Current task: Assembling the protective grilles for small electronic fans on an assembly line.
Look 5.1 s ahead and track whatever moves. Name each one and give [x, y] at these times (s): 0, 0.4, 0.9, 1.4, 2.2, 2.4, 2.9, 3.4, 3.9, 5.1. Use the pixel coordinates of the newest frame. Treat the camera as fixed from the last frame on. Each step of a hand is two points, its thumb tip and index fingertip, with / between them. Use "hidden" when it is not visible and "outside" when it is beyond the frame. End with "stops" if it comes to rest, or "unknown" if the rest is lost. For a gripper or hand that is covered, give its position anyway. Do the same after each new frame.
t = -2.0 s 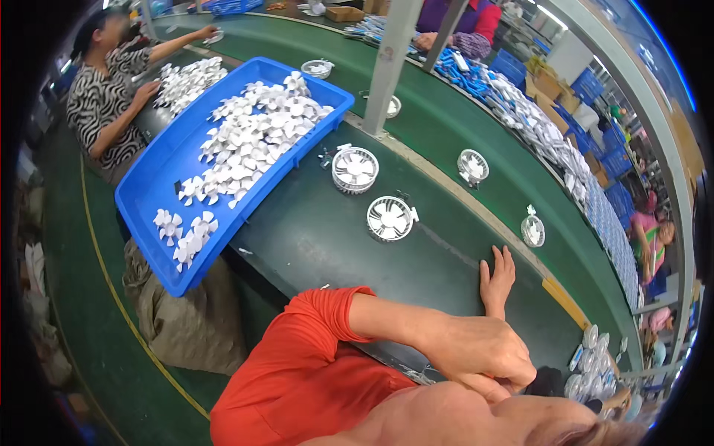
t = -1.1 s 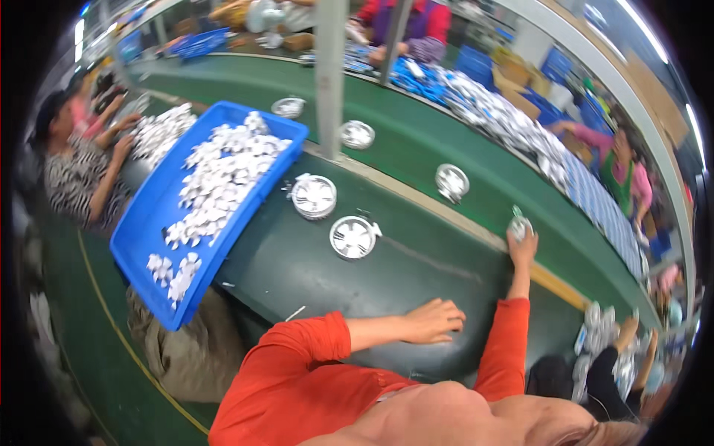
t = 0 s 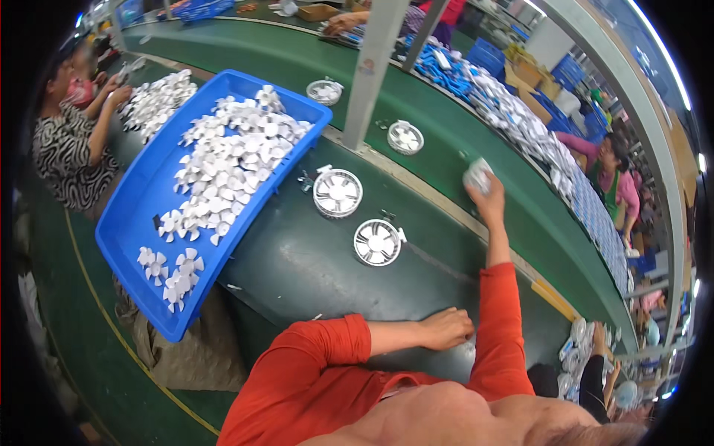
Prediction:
white fan grille with blades: [479, 174] [428, 135] [427, 134] [397, 161] [344, 173] [344, 171] [344, 171] [344, 171] hidden hidden
white fan grille with blades: [475, 183] [424, 141] [423, 141] [396, 172] [338, 184] [341, 187] [341, 187] [341, 187] hidden hidden
white fan grille with blades: [405, 137] [418, 145] [418, 147] [392, 184] [334, 194] [339, 197] [339, 197] [339, 197] hidden hidden
white fan grille with blades: [325, 91] [325, 91] [325, 91] [325, 91] [325, 91] [325, 91] [391, 123] [401, 141] [342, 163] [342, 163]
left hand: [464, 344]/[467, 339] [463, 341]/[459, 336] [463, 339]/[458, 334] [463, 340]/[468, 333] [470, 340]/[487, 324] [470, 338]/[483, 328] [467, 348]/[483, 326] [458, 343]/[468, 335] [460, 341]/[472, 333] [448, 357]/[456, 351]
right hand: [475, 190]/[491, 176] [418, 155]/[435, 127] [418, 158]/[437, 127] [398, 196]/[409, 151] [360, 205]/[354, 154] [388, 164]/[385, 135] [383, 146]/[387, 129] [407, 170]/[411, 160] [380, 193]/[376, 176] [449, 211]/[446, 205]

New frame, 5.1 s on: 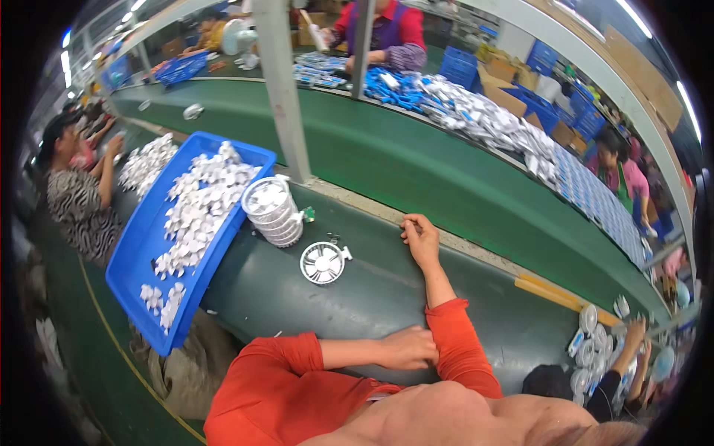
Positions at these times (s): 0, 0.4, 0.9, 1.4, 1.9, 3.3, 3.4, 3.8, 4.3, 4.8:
left hand: [423, 368]/[431, 362] [438, 396]/[431, 384] [435, 397]/[431, 386] [437, 397]/[435, 389] [436, 395]/[434, 390] [426, 398]/[425, 391] [426, 398]/[425, 390] [427, 399]/[423, 389] [433, 396]/[428, 387] [438, 397]/[434, 388]

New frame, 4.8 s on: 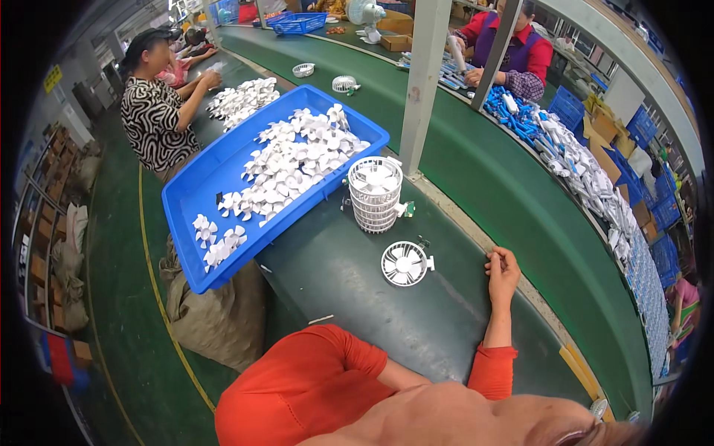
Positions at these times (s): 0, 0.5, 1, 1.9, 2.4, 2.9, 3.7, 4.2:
left hand: [441, 430]/[442, 419] [443, 430]/[445, 423] [443, 428]/[443, 422] [442, 433]/[443, 428] [442, 431]/[442, 427] [441, 430]/[441, 426] [442, 432]/[443, 425] [427, 434]/[427, 422]

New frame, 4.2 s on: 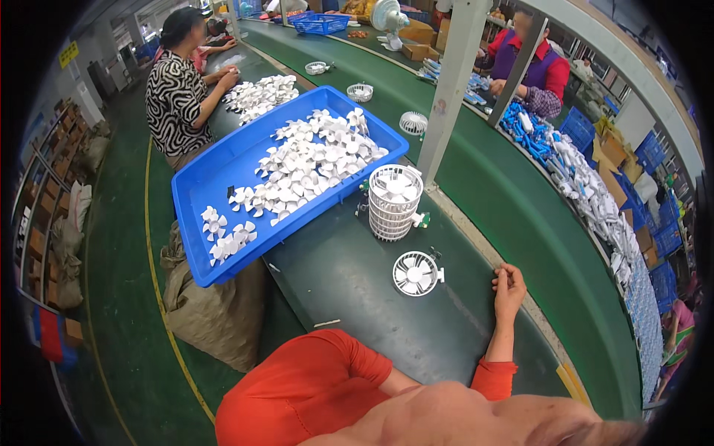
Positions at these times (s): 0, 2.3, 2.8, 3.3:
left hand: [420, 443]/[421, 431] [438, 438]/[441, 426] stops

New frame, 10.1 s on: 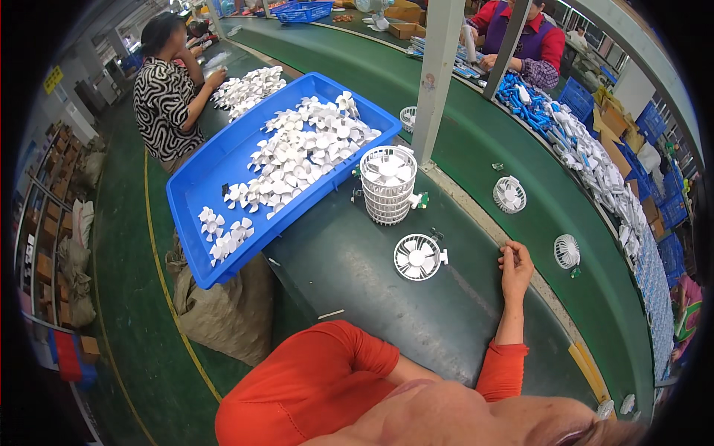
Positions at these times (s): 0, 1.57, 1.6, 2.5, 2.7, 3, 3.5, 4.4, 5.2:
white fan grille with blades: [416, 258] [416, 258] [416, 258] [416, 258] [416, 258] [416, 258] [416, 258] [416, 258] [385, 262]
white fan grille with green circuit board: [567, 251] [585, 233] [587, 231] [560, 229] [559, 235] [561, 242] [563, 250] [425, 251] [387, 258]
white fan grille with blades: [510, 195] [510, 195] [510, 195] [547, 237] [549, 243] [552, 247] [553, 253] [422, 255] [384, 260]
left hand: [451, 429]/[454, 418] [463, 431]/[464, 425] [463, 431]/[464, 424] [458, 420]/[459, 414] [458, 420]/[458, 415] [457, 421]/[458, 415] [456, 421]/[456, 416] [456, 424]/[457, 419] [459, 419]/[474, 412]
right hand: [507, 247]/[506, 243] [598, 245]/[591, 234] [602, 244]/[592, 230] [578, 233]/[569, 229] [571, 237]/[568, 240] [571, 245]/[577, 245] [569, 254]/[568, 252] [445, 243]/[445, 235] [402, 233]/[391, 224]

